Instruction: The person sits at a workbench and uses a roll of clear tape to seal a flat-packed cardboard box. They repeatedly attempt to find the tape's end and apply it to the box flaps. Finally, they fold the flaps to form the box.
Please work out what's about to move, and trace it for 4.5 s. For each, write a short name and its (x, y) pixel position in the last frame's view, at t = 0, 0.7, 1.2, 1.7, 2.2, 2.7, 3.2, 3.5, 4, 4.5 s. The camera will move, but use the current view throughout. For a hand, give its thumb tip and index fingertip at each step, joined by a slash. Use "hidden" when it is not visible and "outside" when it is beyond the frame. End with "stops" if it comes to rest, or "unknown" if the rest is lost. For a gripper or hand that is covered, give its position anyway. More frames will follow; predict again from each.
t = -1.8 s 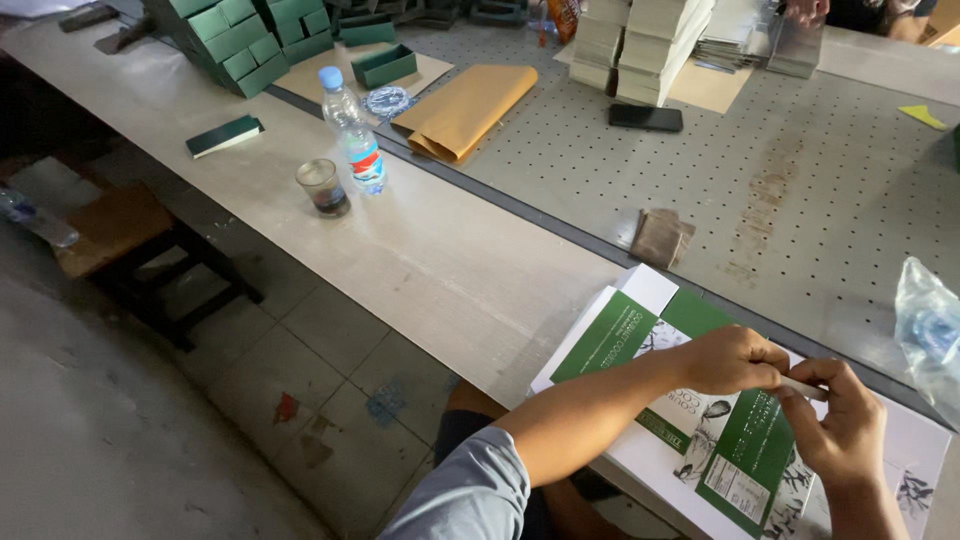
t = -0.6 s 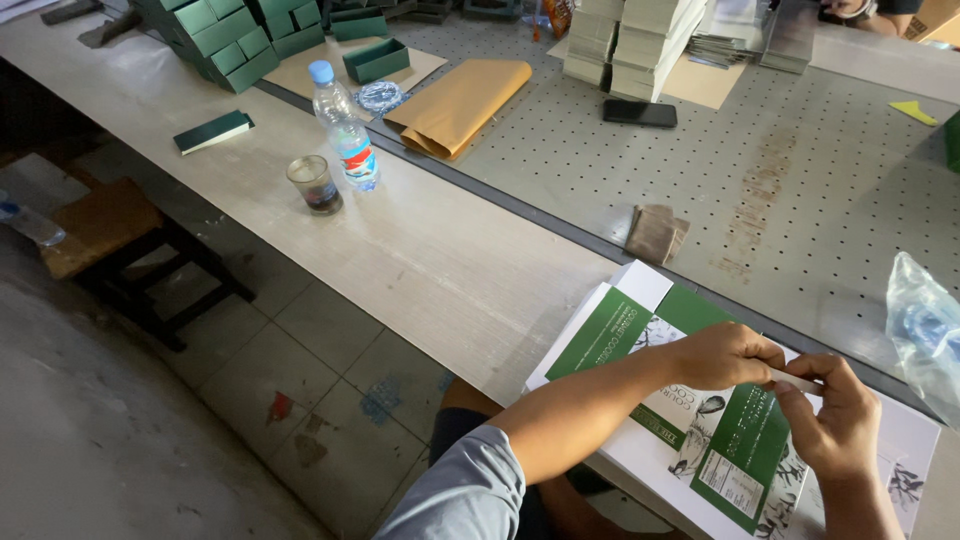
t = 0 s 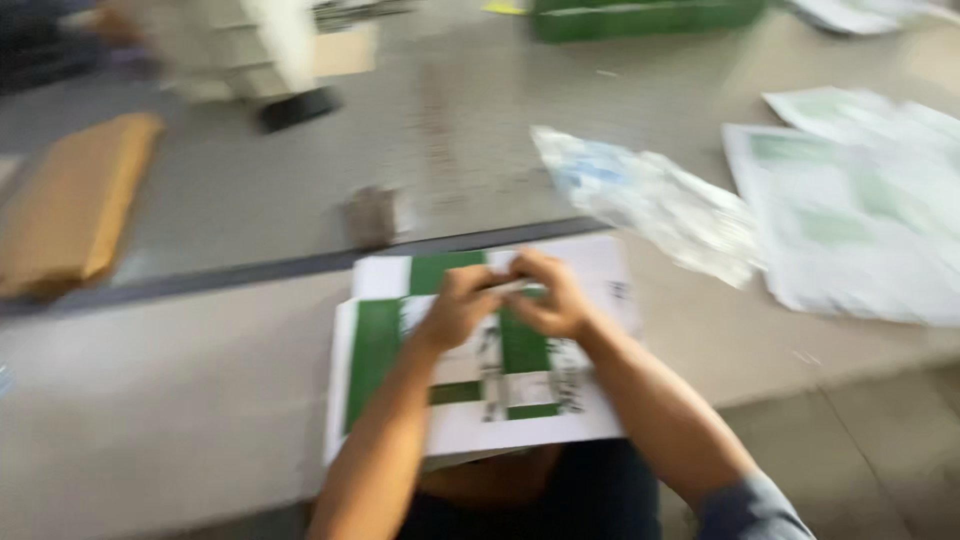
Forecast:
white tape roll: (510, 287) (497, 284) (492, 280) (489, 278) stops
left hand: (501, 298)/(516, 282) (482, 296)/(500, 301) (478, 291)/(495, 281) (470, 288)/(483, 287) (467, 279)/(484, 280) (469, 279)/(481, 286) (467, 287)/(483, 291) stops
right hand: (507, 296)/(509, 283) (488, 289)/(487, 273) (492, 291)/(491, 279) (482, 285)/(481, 271) (475, 286)/(477, 272) (474, 286)/(477, 275) (475, 290)/(480, 278) (476, 287)/(482, 276) stops

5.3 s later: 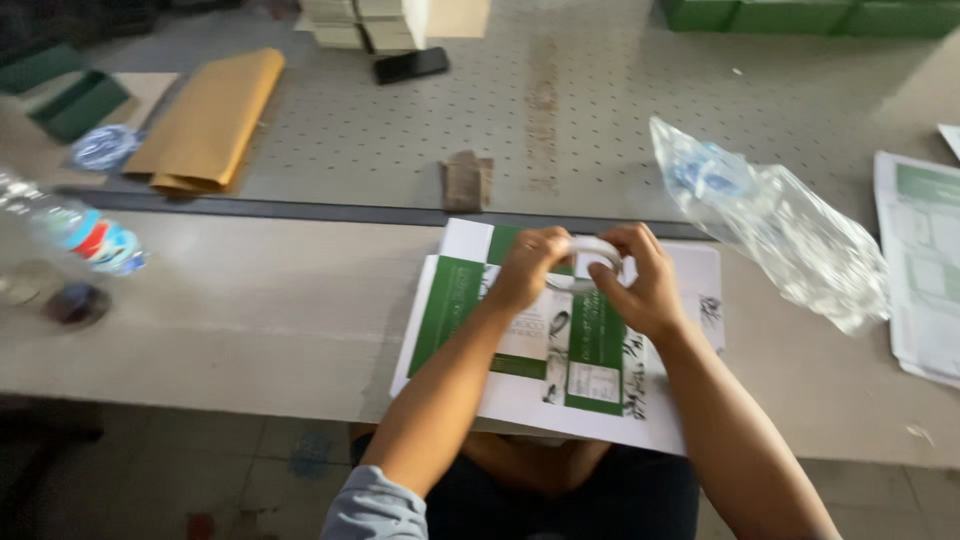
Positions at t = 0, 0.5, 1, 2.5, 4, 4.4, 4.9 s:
left hand: (572, 245)/(576, 261) (577, 257)/(588, 273) (576, 259)/(586, 275) (571, 257)/(576, 274) (566, 272)/(570, 288) (568, 270)/(584, 285) (559, 265)/(578, 273)
right hand: (591, 262)/(602, 237) (603, 257)/(600, 242) (606, 256)/(598, 241) (598, 257)/(595, 240) (599, 263)/(603, 246) (613, 256)/(613, 242) (606, 258)/(609, 240)

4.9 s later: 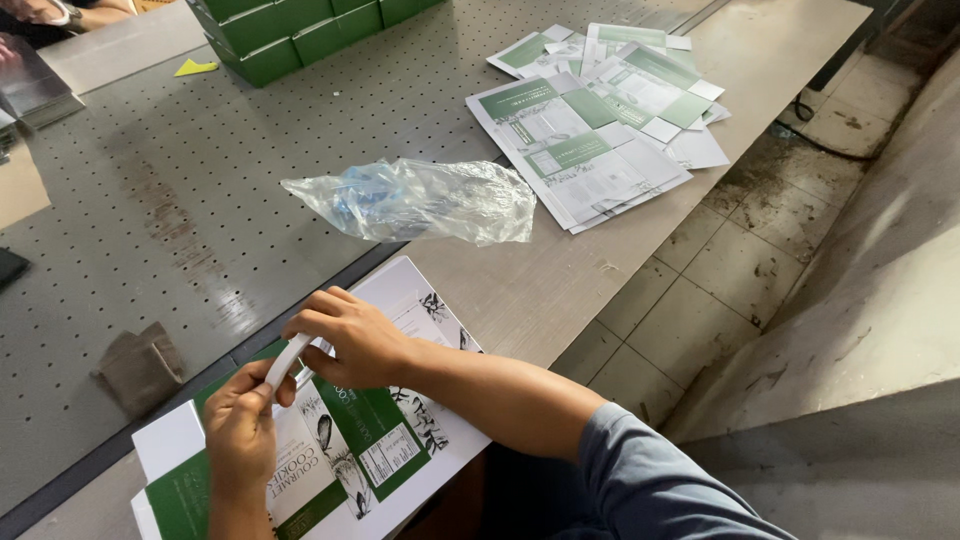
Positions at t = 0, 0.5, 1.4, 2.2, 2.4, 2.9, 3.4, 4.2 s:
white tape roll: (290, 364) (289, 366) (289, 361) (266, 366) (282, 357) (277, 359) (297, 371) (304, 367)
left hand: (266, 390)/(294, 379) (262, 386)/(288, 376) (264, 393)/(287, 373) (241, 400)/(262, 368) (251, 384)/(274, 356) (245, 383)/(272, 358) (286, 391)/(297, 396) (270, 360)/(296, 366)
right hand: (302, 349)/(286, 335) (303, 350)/(285, 335) (303, 349)/(286, 320) (294, 359)/(269, 320) (307, 348)/(287, 311) (301, 344)/(292, 323) (299, 356)/(293, 352) (306, 349)/(300, 330)

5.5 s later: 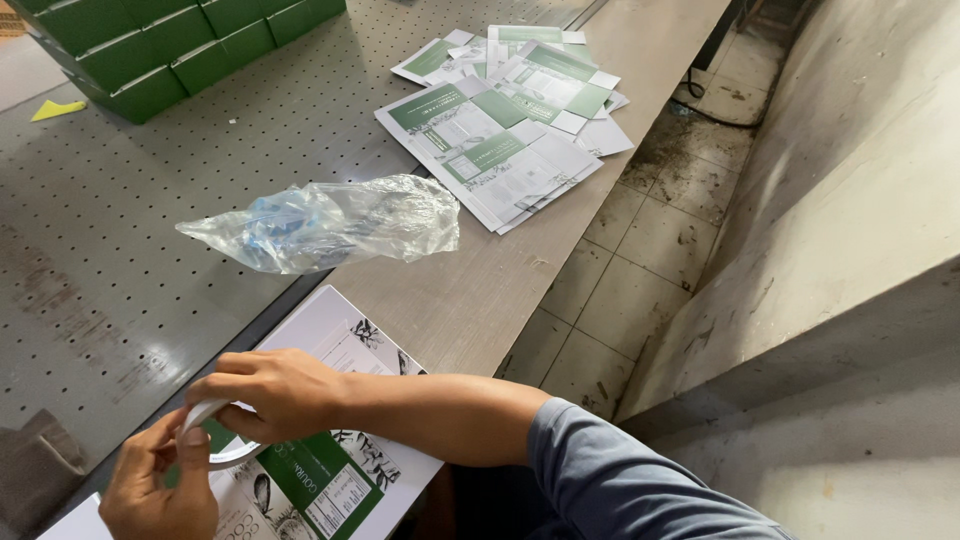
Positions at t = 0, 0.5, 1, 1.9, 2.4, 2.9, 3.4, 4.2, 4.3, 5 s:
white tape roll: (222, 429) (223, 430) (224, 431) (233, 437) (239, 435) (236, 437) (241, 435) (245, 435) (253, 436) (282, 436)
left hand: (197, 425)/(184, 411) (194, 426)/(185, 409) (199, 428)/(186, 412) (190, 428)/(179, 410) (196, 423)/(185, 412) (195, 422)/(182, 410) (194, 423)/(190, 411) (215, 422)/(198, 416) (222, 425)/(209, 423) (233, 426)/(219, 436)
right hand: (217, 410)/(190, 399) (220, 409)/(196, 397) (223, 409)/(198, 399) (219, 409)/(196, 397) (218, 408)/(200, 393) (221, 406)/(191, 401) (216, 408)/(206, 394) (218, 407)/(214, 395) (235, 414)/(219, 401) (254, 418)/(241, 417)

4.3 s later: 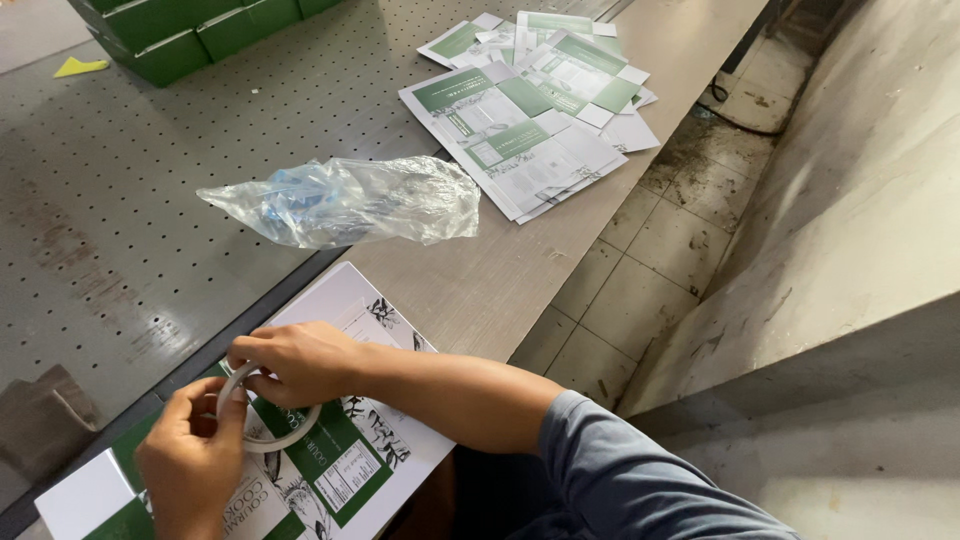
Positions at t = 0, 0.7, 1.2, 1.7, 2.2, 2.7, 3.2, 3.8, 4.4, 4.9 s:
white tape roll: (269, 403) (303, 402) (293, 389) (294, 396) (266, 386) (264, 390) (272, 389) (275, 401) (256, 377) (246, 361)
left hand: (239, 391)/(226, 388) (249, 392)/(235, 401) (239, 395)/(224, 388) (241, 394)/(225, 393) (241, 396)/(210, 383) (234, 397)/(215, 383) (237, 393)/(218, 401) (231, 388)/(221, 385) (228, 388)/(201, 379) (226, 393)/(189, 378)
right hand: (253, 381)/(238, 366) (270, 386)/(258, 385) (259, 370)/(237, 372) (255, 383)/(247, 372) (259, 356)/(253, 347) (260, 358)/(259, 352) (255, 358)/(255, 352) (253, 367)/(252, 366) (255, 347)/(256, 339) (255, 337)/(265, 320)

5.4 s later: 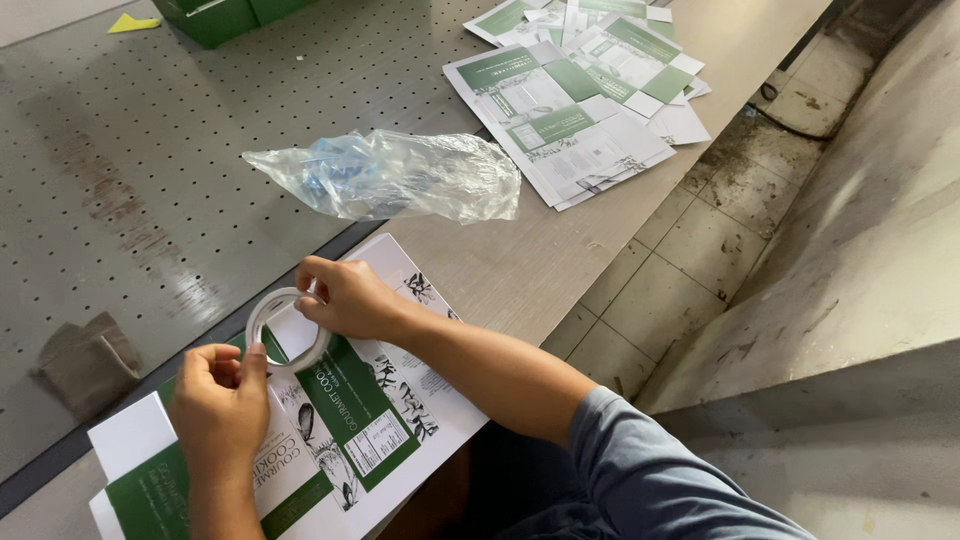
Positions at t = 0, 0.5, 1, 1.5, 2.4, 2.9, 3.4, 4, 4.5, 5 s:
white tape roll: (290, 330) (227, 246) (227, 246) (227, 246) (223, 248) (175, 287) (167, 289) stops
flat green and white cookie box: (305, 418) (305, 418) (305, 418) (305, 418) (305, 418) (305, 418) (305, 418) (320, 438) (329, 436) (208, 429)
left hand: (257, 352)/(236, 359) (246, 349)/(228, 350) (281, 379)/(286, 346) (344, 396)/(330, 379) (351, 389)/(327, 371) (366, 403)/(330, 368) (420, 506)/(371, 397) (413, 494)/(417, 434) (410, 492)/(424, 447) outside/(202, 498)
right hand: (301, 303)/(305, 292) (281, 321)/(270, 300) (274, 389)/(262, 383) (294, 427)/(291, 407) (275, 300)/(267, 289) (220, 320)/(210, 317) (348, 370)/(321, 369) (542, 351)/(534, 332) (549, 354)/(546, 341) (518, 386)/(513, 368)

